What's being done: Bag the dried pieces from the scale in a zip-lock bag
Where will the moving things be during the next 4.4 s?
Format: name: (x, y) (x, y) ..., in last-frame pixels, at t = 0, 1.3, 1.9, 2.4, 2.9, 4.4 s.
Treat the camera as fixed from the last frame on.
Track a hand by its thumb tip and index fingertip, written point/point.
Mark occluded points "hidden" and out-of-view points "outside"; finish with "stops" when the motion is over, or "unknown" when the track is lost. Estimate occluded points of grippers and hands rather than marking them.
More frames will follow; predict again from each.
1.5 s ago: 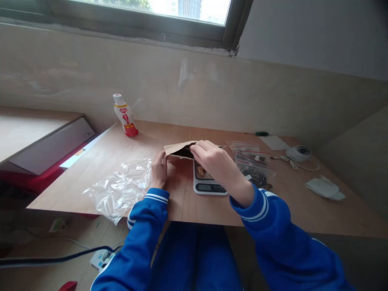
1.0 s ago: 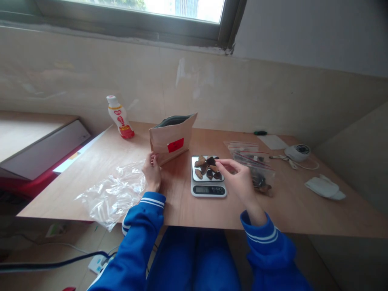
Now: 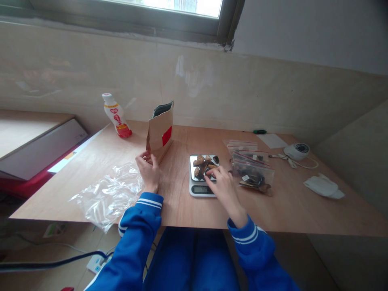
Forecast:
clear zip-lock bag: hidden (135, 163) (185, 183) (176, 166) (179, 168) (181, 172)
left hand: (152, 156)/(147, 154) (144, 174)/(131, 162) (180, 185)/(178, 170) (165, 172)/(166, 167) (172, 175)/(168, 169) (177, 174)/(170, 171)
right hand: (208, 175)/(207, 175) (194, 200)/(187, 189) (186, 179)/(188, 182) (215, 175)/(209, 163) (216, 173)/(209, 168) (201, 166)/(207, 159)

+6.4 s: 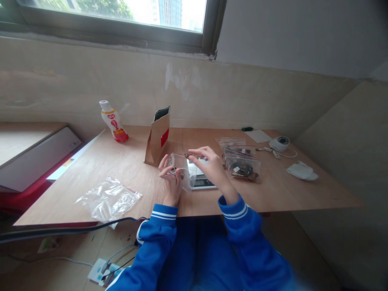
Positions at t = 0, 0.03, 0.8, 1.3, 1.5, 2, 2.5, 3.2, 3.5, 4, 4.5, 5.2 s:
clear zip-lock bag: (181, 171) (181, 171) (181, 172) (180, 173) (181, 173) (181, 172) (182, 169) (188, 177) (191, 182) (195, 185) stops
bunch of dried brown pieces: (179, 168) (179, 168) (177, 171) (178, 171) (178, 171) (179, 171) (181, 170) (186, 183) (190, 187) (194, 191) (195, 190) (197, 192)
left hand: (178, 170)/(172, 169) (178, 170)/(172, 169) (177, 169)/(171, 168) (175, 169)/(170, 169) (176, 169)/(171, 169) (176, 169)/(171, 169) (178, 173)/(170, 168) (167, 165)/(168, 163) (167, 172)/(169, 174) (170, 174)/(170, 176) (171, 174)/(172, 176) (175, 178)/(175, 178)
right hand: (194, 154)/(191, 150) (195, 152)/(191, 148) (197, 161)/(195, 158) (183, 156)/(181, 149) (205, 152)/(203, 150) (194, 154)/(192, 146) (193, 166)/(189, 164) (208, 175)/(204, 173) (213, 176)/(211, 177) (220, 177)/(215, 177) (222, 178)/(217, 178) (217, 177)/(214, 177)

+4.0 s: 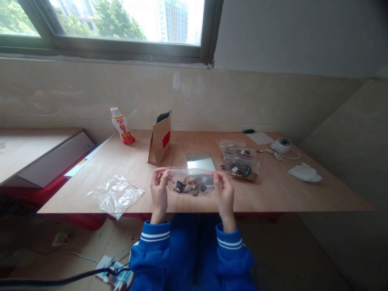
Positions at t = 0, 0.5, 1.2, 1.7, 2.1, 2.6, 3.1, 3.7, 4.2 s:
left hand: (168, 171)/(168, 173) (169, 171)/(171, 173) (173, 174)/(173, 175) (172, 175)/(175, 176) (178, 176)/(178, 176) (180, 173)/(181, 175) (185, 176)/(185, 176) (182, 175)/(183, 178) (189, 181)/(193, 182)
right hand: (215, 175)/(210, 175) (216, 175)/(212, 176) (212, 175)/(210, 175) (211, 174)/(210, 176) (206, 176)/(202, 174) (209, 175)/(207, 175) (206, 177)/(204, 174) (203, 177)/(201, 177) (195, 183)/(195, 183)

